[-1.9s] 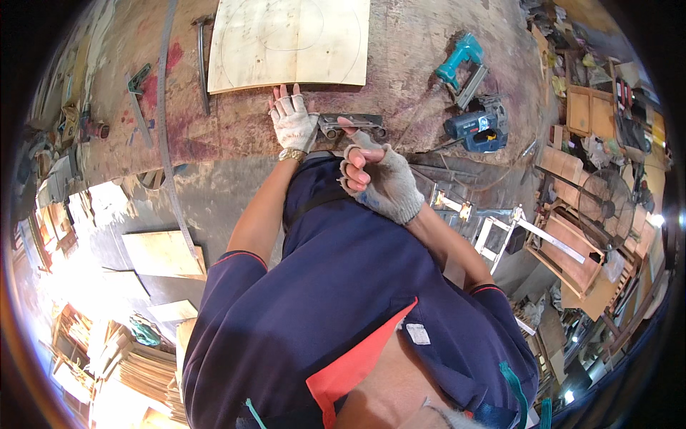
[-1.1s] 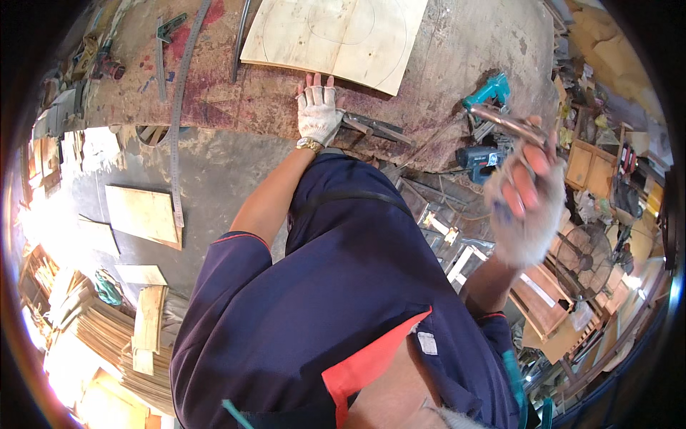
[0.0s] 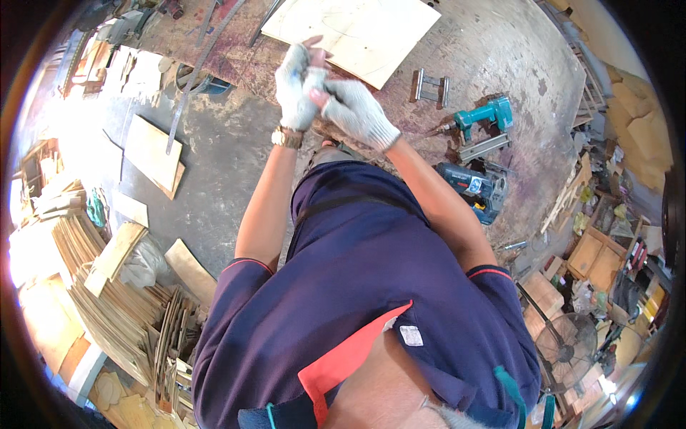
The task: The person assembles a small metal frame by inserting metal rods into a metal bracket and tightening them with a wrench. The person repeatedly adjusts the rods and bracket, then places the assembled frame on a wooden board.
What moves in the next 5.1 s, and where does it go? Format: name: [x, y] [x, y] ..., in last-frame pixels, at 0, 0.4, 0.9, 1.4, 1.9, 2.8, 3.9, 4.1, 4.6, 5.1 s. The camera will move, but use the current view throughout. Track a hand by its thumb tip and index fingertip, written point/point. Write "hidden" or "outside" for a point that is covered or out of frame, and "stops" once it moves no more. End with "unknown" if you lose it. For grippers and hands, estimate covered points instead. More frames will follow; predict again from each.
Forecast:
H-shaped metal double-tube bracket: [431, 89] [431, 89] [431, 89] [431, 89] [431, 89] [431, 89] [431, 89] [430, 88] [418, 88] [415, 87]
left hand: [323, 52]/[323, 41] [301, 39]/[295, 34] [288, 64]/[279, 54] [277, 78]/[270, 71] [277, 80]/[266, 77] [270, 85]/[257, 80] [346, 40]/[347, 48] [308, 38]/[323, 46] [249, 77]/[260, 82] [239, 80]/[251, 85]
right hand: [312, 95]/[321, 108] [298, 74]/[300, 85] [282, 98]/[290, 102] [273, 99]/[279, 105] [274, 92]/[274, 99] [279, 103]/[280, 119] [444, 97]/[455, 97] [443, 92]/[456, 96] [439, 93]/[444, 92] [424, 91]/[425, 78]

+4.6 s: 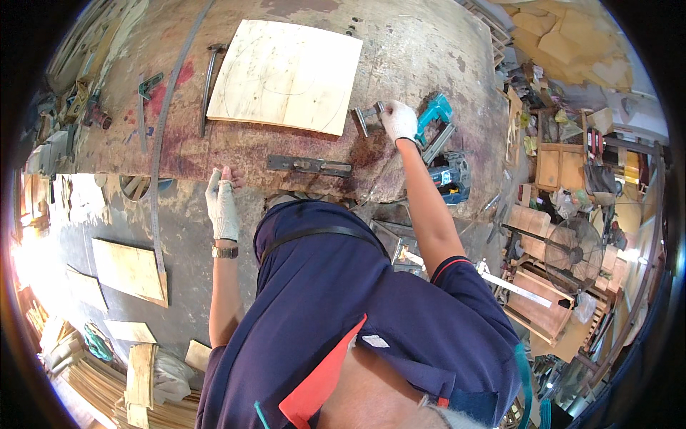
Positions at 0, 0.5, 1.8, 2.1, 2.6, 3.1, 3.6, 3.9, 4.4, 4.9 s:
H-shaped metal double-tube bracket: [371, 118] [369, 119] [355, 144] [334, 164] [313, 172] [323, 167] stops
left hand: [224, 168]/[233, 168] [216, 175]/[226, 174] [235, 170]/[240, 168] [241, 165]/[244, 161] [230, 170]/[233, 169] [233, 173]/[235, 169] [306, 176]/[299, 151] [321, 165]/[319, 148] stops
right hand: [384, 112]/[388, 109] [371, 116]/[368, 103] [374, 159]/[397, 146] [360, 160]/[363, 147] [346, 175]/[335, 153] [350, 168]/[359, 154] [349, 166]/[356, 145] [352, 164]/[357, 147] [357, 166]/[361, 151] [355, 166]/[364, 152]

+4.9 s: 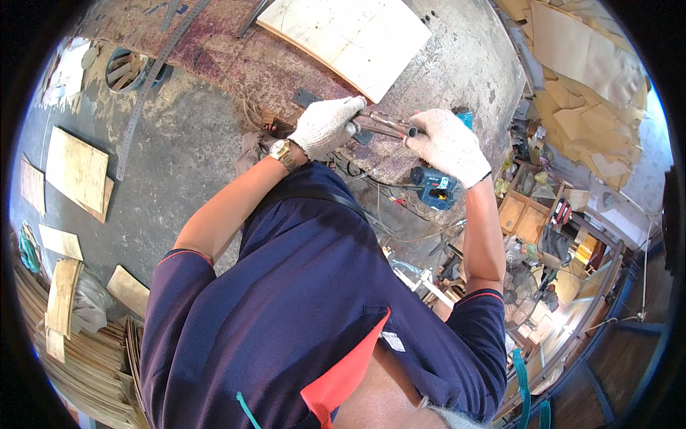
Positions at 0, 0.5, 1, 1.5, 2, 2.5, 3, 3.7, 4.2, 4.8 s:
H-shaped metal double-tube bracket: [384, 127] [385, 125] [377, 124] [383, 123] [332, 115] [344, 109] [328, 108] [386, 114] [380, 108] [382, 114]
left hand: [355, 121]/[361, 106] [353, 122]/[362, 104] [352, 128]/[354, 99] [304, 117]/[298, 84] [313, 124]/[315, 95] [370, 86]/[365, 91] [345, 109]/[332, 100] [398, 117]/[381, 106] [393, 107]/[376, 96] [397, 116]/[377, 105]
right hand: [405, 140]/[413, 131] [407, 137]/[405, 119] [394, 135]/[407, 128] [396, 128]/[402, 109] [416, 137]/[415, 127] [366, 140]/[378, 135] [352, 138]/[370, 128] stops

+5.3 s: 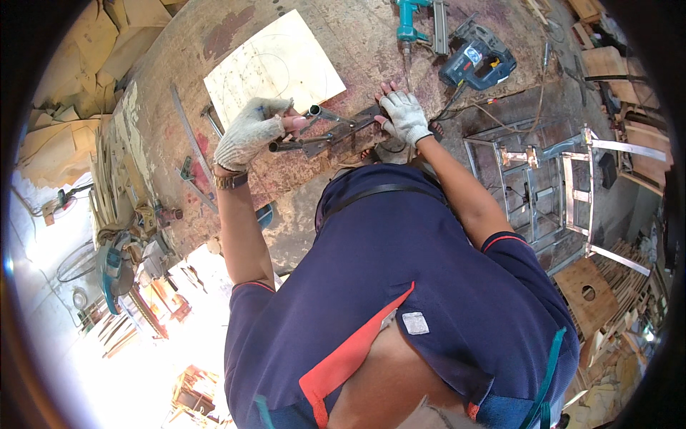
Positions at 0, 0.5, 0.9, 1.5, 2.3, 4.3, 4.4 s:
H-shaped metal double-tube bracket: [303, 130] [302, 129] [302, 128] [303, 128] [305, 128] [320, 114] [321, 113]
left hand: [304, 122]/[295, 128] [300, 120]/[291, 129] [302, 117]/[294, 125] [304, 117]/[295, 126] [296, 114]/[294, 122] [292, 150]/[268, 157] [291, 150]/[268, 157]
right hand: [378, 117]/[379, 95] [378, 117]/[379, 95] [378, 117]/[379, 94] [378, 116]/[379, 93] [378, 115]/[380, 93] [322, 105]/[279, 94] [324, 105]/[280, 95]

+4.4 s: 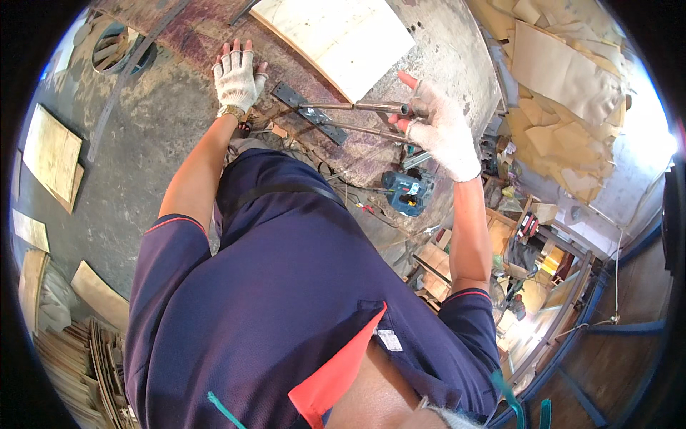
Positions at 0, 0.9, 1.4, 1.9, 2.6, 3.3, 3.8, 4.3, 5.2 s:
H-shaped metal double-tube bracket: [390, 120] [388, 118] [386, 118] [384, 121] [383, 119] [381, 114] [375, 117] [374, 115] [352, 112]
right hand: [404, 125]/[399, 76] [400, 121]/[392, 84] [397, 121]/[387, 101] [398, 126]/[387, 104] [402, 124]/[388, 97] [389, 118]/[400, 71] [392, 119]/[405, 66] [394, 121]/[397, 68] [367, 126]/[367, 73]

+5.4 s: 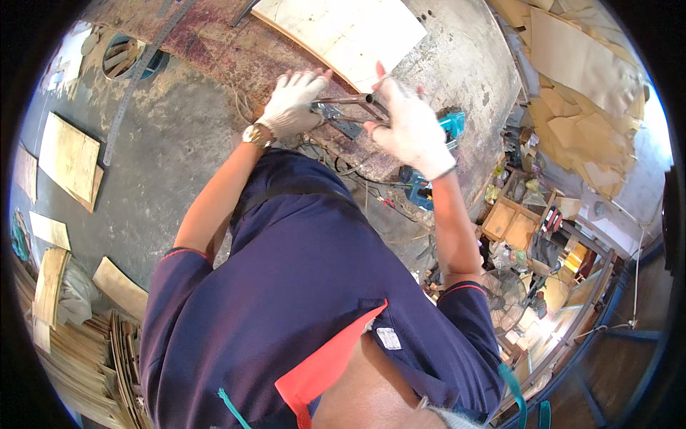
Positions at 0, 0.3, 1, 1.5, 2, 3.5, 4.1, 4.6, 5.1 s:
H-shaped metal double-tube bracket: [354, 108] [340, 110] [339, 114] [319, 115] [318, 116] [348, 116] [348, 110] [360, 111] [454, 94]
left hand: [318, 107]/[330, 73] [287, 116]/[289, 78] [324, 122]/[326, 91] [308, 117]/[314, 87] [295, 121]/[312, 80] [295, 97]/[303, 66] [316, 68]/[305, 42] [315, 68]/[308, 43] [312, 63]/[297, 39]
right hand: [374, 117]/[378, 67] [365, 129]/[376, 90] [340, 158]/[365, 118] [316, 146]/[338, 105] [319, 117]/[319, 111] [360, 139]/[362, 137] [342, 114]/[330, 96] [374, 124]/[353, 88] [465, 101]/[459, 43]

